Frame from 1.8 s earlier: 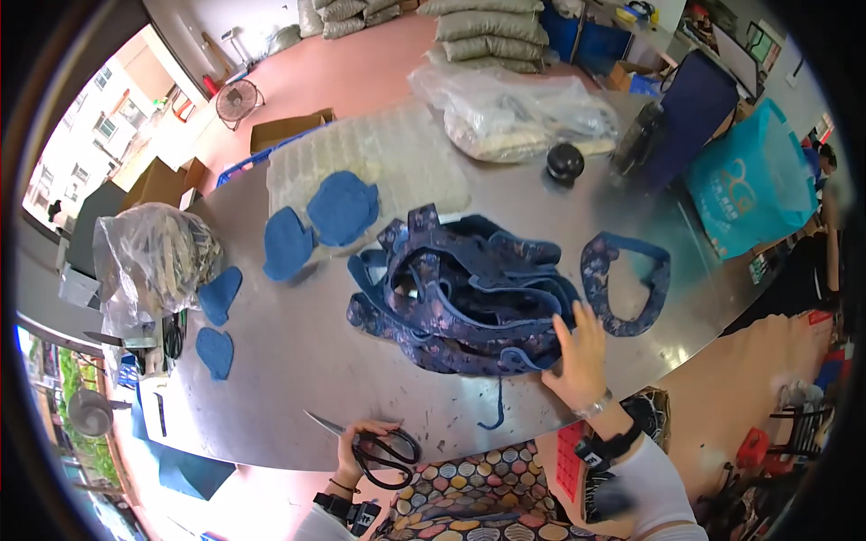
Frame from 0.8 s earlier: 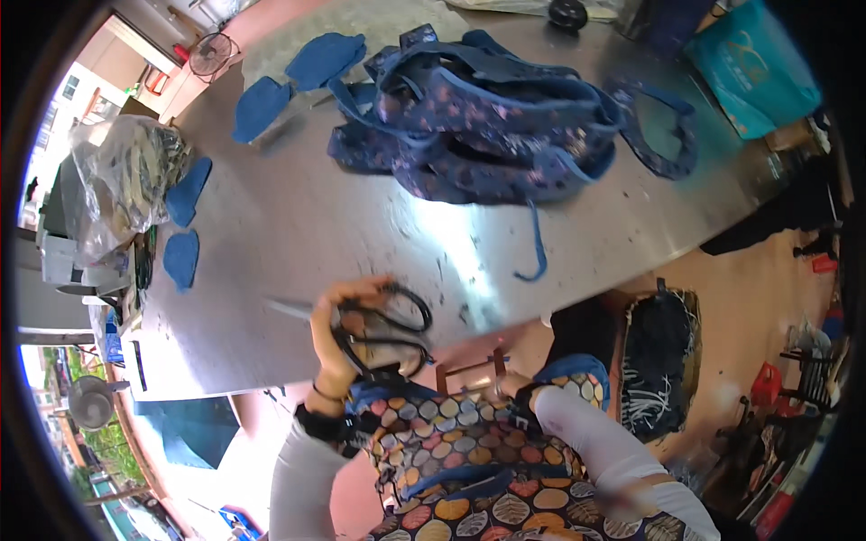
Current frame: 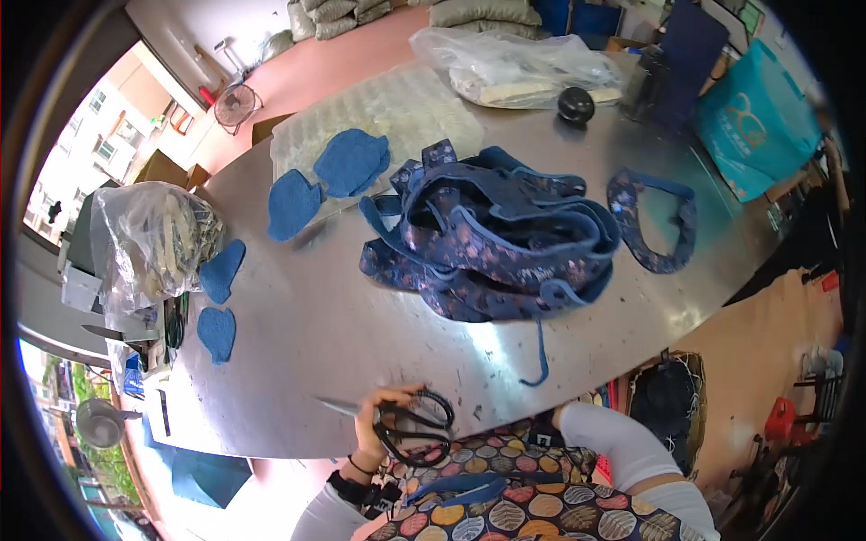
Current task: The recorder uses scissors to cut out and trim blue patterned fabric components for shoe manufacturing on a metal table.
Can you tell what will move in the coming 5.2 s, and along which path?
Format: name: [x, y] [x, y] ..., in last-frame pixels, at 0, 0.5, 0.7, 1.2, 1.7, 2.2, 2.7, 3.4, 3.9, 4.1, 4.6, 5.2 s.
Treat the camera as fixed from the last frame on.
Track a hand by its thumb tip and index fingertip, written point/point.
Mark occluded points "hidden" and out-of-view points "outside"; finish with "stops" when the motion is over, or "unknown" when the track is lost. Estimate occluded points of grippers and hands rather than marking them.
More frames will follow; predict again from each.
black-handled scissors: [395, 422] [478, 393] [510, 365] [614, 341] [551, 355] [539, 376] [523, 397] [506, 403] [489, 400] [486, 414] [472, 446] [445, 428]
blue floral shoe upper: hidden hidden hidden [495, 230] [444, 314] [430, 351] [396, 377] [364, 392] [363, 381] [370, 364] [375, 369] [403, 388]
left hand: [364, 400]/[408, 400] [468, 369]/[501, 354] [508, 344]/[530, 323] [490, 237]/[510, 244] [411, 375]/[436, 368] [429, 410]/[416, 371] [408, 440]/[373, 381] [343, 436]/[326, 390] [363, 440]/[347, 418] [361, 413]/[358, 396] [360, 391]/[350, 369] [369, 411]/[358, 384]
right hand: [487, 408]/[486, 403] [503, 433]/[497, 400] [511, 390]/[533, 357] [611, 355]/[589, 350] [514, 373]/[516, 374] [486, 414]/[501, 402] [498, 450]/[499, 418] [487, 438]/[490, 418] [471, 432]/[476, 415] [473, 440]/[477, 426] [490, 468]/[496, 452] [440, 449]/[448, 438]

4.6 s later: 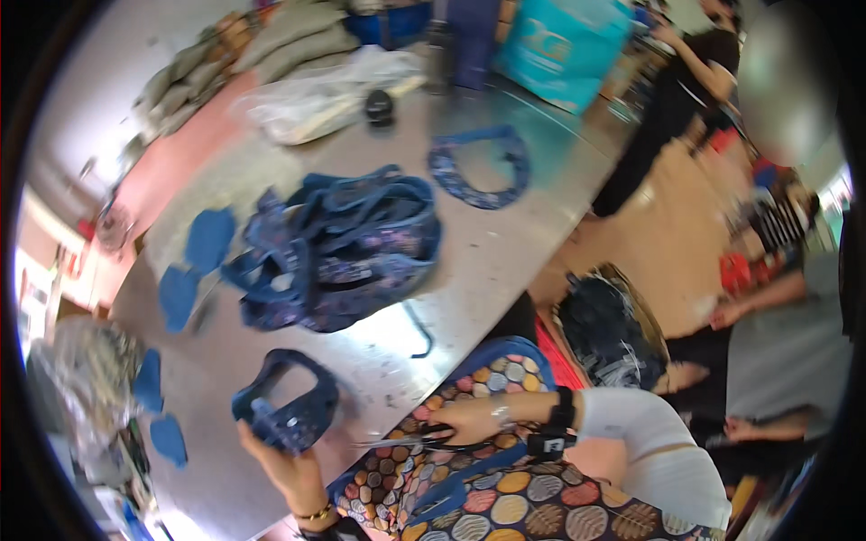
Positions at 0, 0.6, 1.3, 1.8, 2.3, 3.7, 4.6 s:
black-handled scissors: [413, 438] [376, 432] [379, 431] [444, 427] [449, 433] [446, 443] [460, 439]
blue floral shoe upper: [287, 403] [314, 409] [327, 408] [336, 414] [329, 416] [325, 432] [328, 431]
left hand: [283, 427]/[267, 411] [294, 439]/[274, 420] [274, 427]/[274, 396] [323, 422]/[299, 401] [323, 425]/[301, 401] [328, 439]/[306, 406] [329, 438]/[308, 406]
right hand: [440, 450]/[439, 433] [379, 451]/[388, 441] [370, 454]/[354, 421] [433, 457]/[420, 449] [438, 449]/[411, 440] [450, 474]/[406, 461] [457, 473]/[453, 454]

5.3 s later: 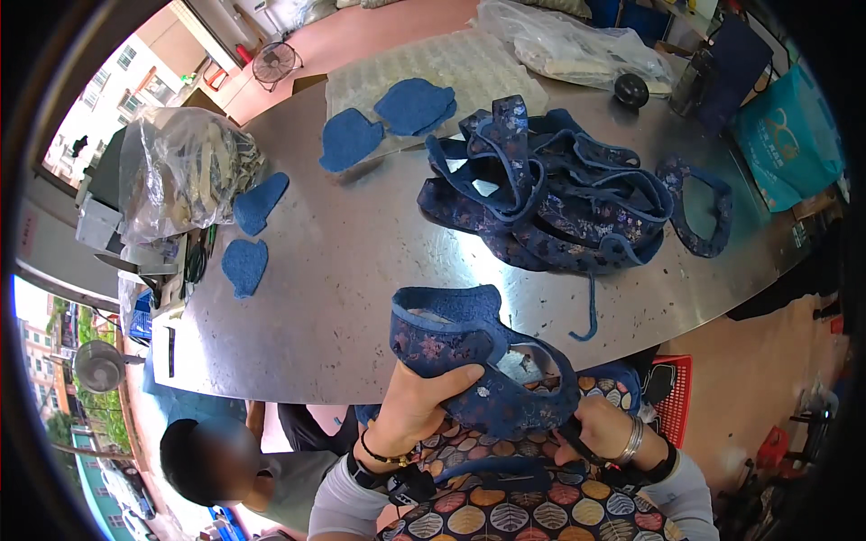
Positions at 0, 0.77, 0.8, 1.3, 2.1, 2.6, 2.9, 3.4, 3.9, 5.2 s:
black-handled scissors: [568, 430] [568, 430] [568, 429] [572, 419] [573, 436] [587, 445] stops
blue floral shoe upper: [480, 362] [479, 358] [478, 358] [488, 354] [499, 386] [499, 404] [503, 411] [496, 411] [505, 418] [506, 426]
left hand: [481, 372]/[473, 326] [479, 367]/[470, 325] [479, 367]/[470, 325] [439, 432]/[453, 424] [473, 393]/[477, 374] [475, 404]/[472, 392] [475, 404]/[473, 396] [478, 405]/[471, 401] [480, 409]/[475, 404] [485, 412]/[485, 399]
right hand: [547, 465]/[570, 430] [543, 464]/[565, 431] [542, 463]/[565, 430] [550, 451]/[552, 420] [564, 421]/[546, 431] [589, 479]/[557, 448] [584, 448]/[550, 446] [590, 487]/[558, 456] [592, 488]/[562, 447] [575, 482]/[558, 440]

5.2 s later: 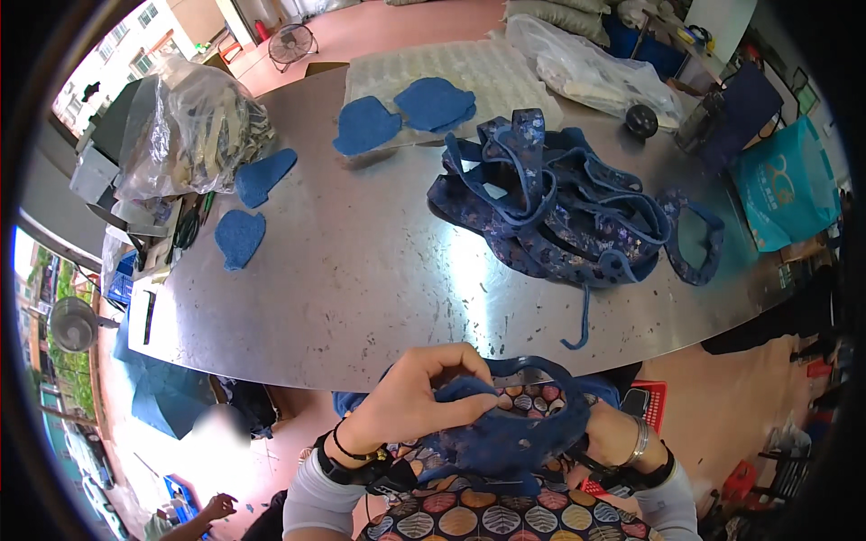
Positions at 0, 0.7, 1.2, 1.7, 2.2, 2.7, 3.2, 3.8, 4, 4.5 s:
black-handled scissors: [576, 456] [579, 460] [570, 451] [554, 440] [544, 431] [543, 428] [553, 434] [565, 439] stops
blue floral shoe upper: [507, 419] [507, 425] [510, 412] [526, 380] [522, 363] [522, 365] [527, 373] [526, 387] [525, 386] [510, 398]
left hand: [488, 403]/[488, 391] [500, 395]/[494, 389] [477, 399]/[470, 394] [486, 381]/[471, 381] [482, 369]/[464, 373] [484, 363]/[468, 365] [493, 364]/[477, 370] [494, 377]/[479, 380] [493, 376]/[480, 381] [486, 382]/[466, 382]
right hand: [560, 485]/[545, 443] [567, 493]/[534, 431] [572, 478]/[533, 445] [549, 484]/[533, 447] [528, 468]/[529, 435] [526, 474]/[532, 431] [533, 471]/[532, 428] [542, 466]/[521, 400] [541, 466]/[521, 403] [537, 429]/[507, 398]

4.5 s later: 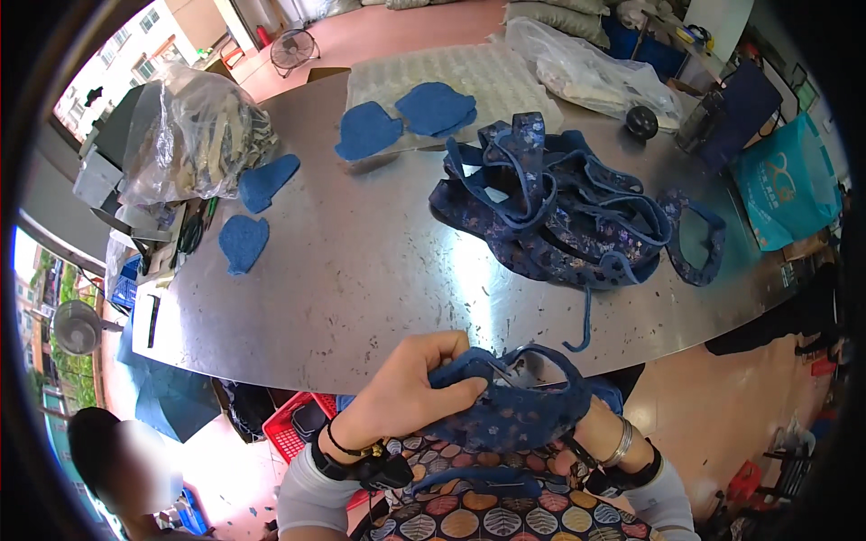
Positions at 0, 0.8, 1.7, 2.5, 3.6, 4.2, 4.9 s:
black-handled scissors: [568, 441] [552, 430] [546, 408] [526, 384] [520, 385] [524, 381] [543, 432]
blue floral shoe upper: [509, 400] [483, 370] [500, 387] [506, 404] [500, 399] [501, 396] [524, 354]
left hand: [484, 384]/[465, 385] [467, 367]/[492, 360] [485, 356]/[476, 363] [493, 378]/[480, 380] [480, 370]/[469, 374] [477, 381]/[472, 383] [479, 361]/[470, 361]
right hand: [536, 431]/[506, 401] [525, 426]/[517, 413] [542, 416]/[527, 417] [555, 451]/[494, 410] [549, 451]/[501, 412] [562, 467]/[518, 436] [526, 456]/[507, 433]

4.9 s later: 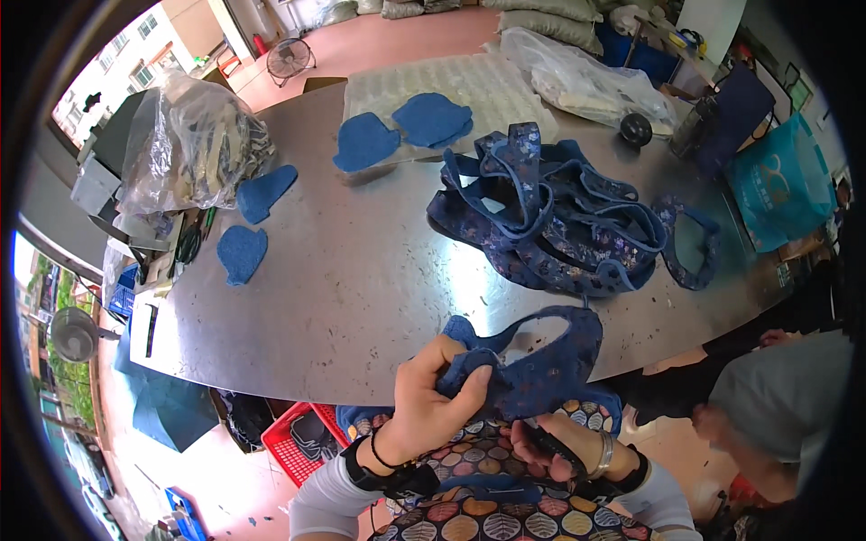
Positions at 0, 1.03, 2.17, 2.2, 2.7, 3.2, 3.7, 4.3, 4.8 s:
black-handled scissors: [544, 438] [586, 448] [568, 443] [568, 443] [558, 439] [554, 442] [562, 441] [563, 442] [569, 437]
blue floral shoe upper: [525, 362] [507, 409] [517, 375] [517, 375] [515, 364] [518, 367] [519, 370] [514, 379] [514, 380]
left hand: [482, 370]/[472, 371] [479, 412]/[469, 405] [496, 390]/[486, 382] [497, 389]/[485, 380] [503, 378]/[494, 373] [499, 384]/[488, 379] [490, 383]/[478, 383] [492, 398]/[472, 400] [492, 398]/[473, 399]
right hand: [528, 462]/[509, 440] [582, 491]/[548, 443] [551, 489]/[547, 431] [551, 490]/[547, 433] [543, 484]/[545, 433] [541, 475]/[531, 448] [542, 468]/[540, 434] [553, 487]/[537, 437] [564, 489]/[541, 415]

